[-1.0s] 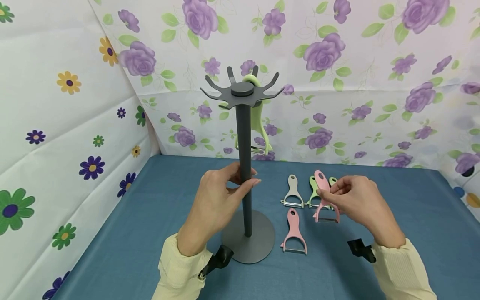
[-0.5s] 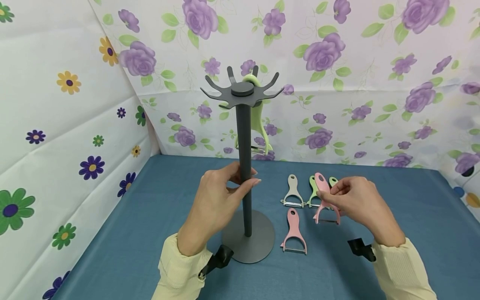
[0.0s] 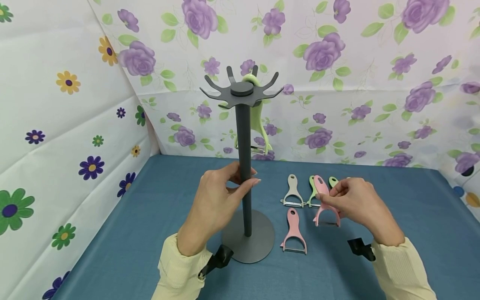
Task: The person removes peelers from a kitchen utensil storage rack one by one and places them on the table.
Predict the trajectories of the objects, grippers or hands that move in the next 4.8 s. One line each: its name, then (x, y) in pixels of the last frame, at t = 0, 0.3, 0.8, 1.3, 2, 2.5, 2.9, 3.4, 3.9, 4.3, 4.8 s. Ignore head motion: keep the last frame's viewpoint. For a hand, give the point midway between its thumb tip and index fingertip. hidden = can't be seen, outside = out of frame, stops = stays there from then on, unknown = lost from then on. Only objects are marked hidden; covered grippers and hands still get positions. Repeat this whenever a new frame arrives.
pink peeler: (325, 200) (325, 201) (323, 203) (323, 205) (324, 209) (326, 212) (325, 215) (325, 217) (325, 219) stops
right hand: (317, 199) (316, 200) (314, 202) (314, 204) (316, 207) (317, 211) (318, 212) (318, 215) stops

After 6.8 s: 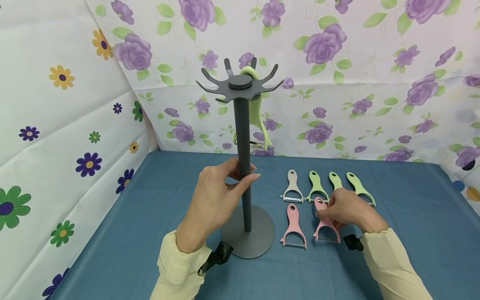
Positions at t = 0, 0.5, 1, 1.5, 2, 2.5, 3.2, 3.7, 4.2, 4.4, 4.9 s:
right hand: (319, 216) (319, 217) (319, 219) (319, 220) (319, 223) (318, 226) (317, 220) (319, 216) (320, 209) (319, 207) (316, 202)

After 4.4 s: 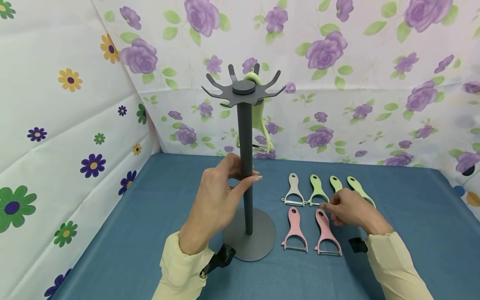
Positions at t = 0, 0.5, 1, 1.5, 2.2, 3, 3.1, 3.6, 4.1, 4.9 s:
right hand: (320, 210) (317, 206) (316, 191) (313, 180) (312, 170) (310, 156) (310, 155) (306, 149) (301, 143) (293, 135)

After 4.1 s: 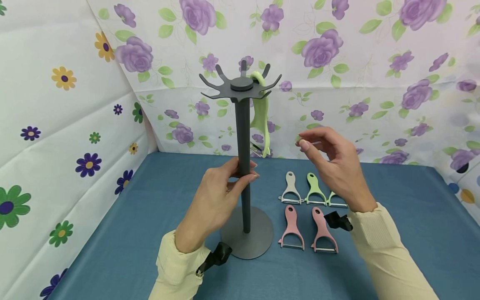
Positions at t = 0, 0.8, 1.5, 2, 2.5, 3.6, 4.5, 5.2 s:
light green peeler: (260, 116) (260, 116) (260, 116) (260, 116) (260, 116) (262, 116) (271, 108) (276, 99)
right hand: (297, 141) (289, 133) (282, 125) (271, 117) (263, 112) (256, 115) (265, 108) (269, 101)

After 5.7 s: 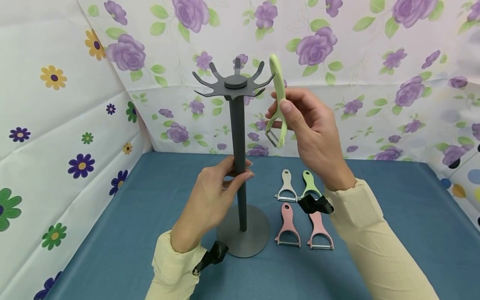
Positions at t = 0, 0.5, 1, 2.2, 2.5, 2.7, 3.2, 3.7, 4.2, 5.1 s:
light green peeler: (281, 103) (290, 110) (301, 122) (320, 145) (323, 149) (326, 152) (330, 161) (332, 167) (334, 170) (335, 172)
right hand: (272, 102) (283, 110) (292, 120) (313, 143) (316, 148) (318, 151) (322, 159) (324, 165) (325, 167) (326, 170)

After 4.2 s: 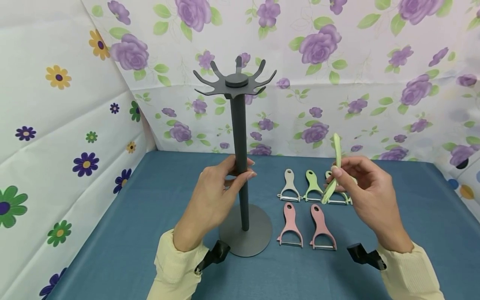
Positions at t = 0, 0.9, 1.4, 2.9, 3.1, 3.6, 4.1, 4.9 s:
light green peeler: (337, 170) (338, 172) (335, 175) (333, 185) (333, 186) (333, 187) (334, 190) (337, 192)
right hand: (328, 167) (330, 170) (327, 173) (325, 183) (325, 184) (326, 185) (326, 188) (329, 190)

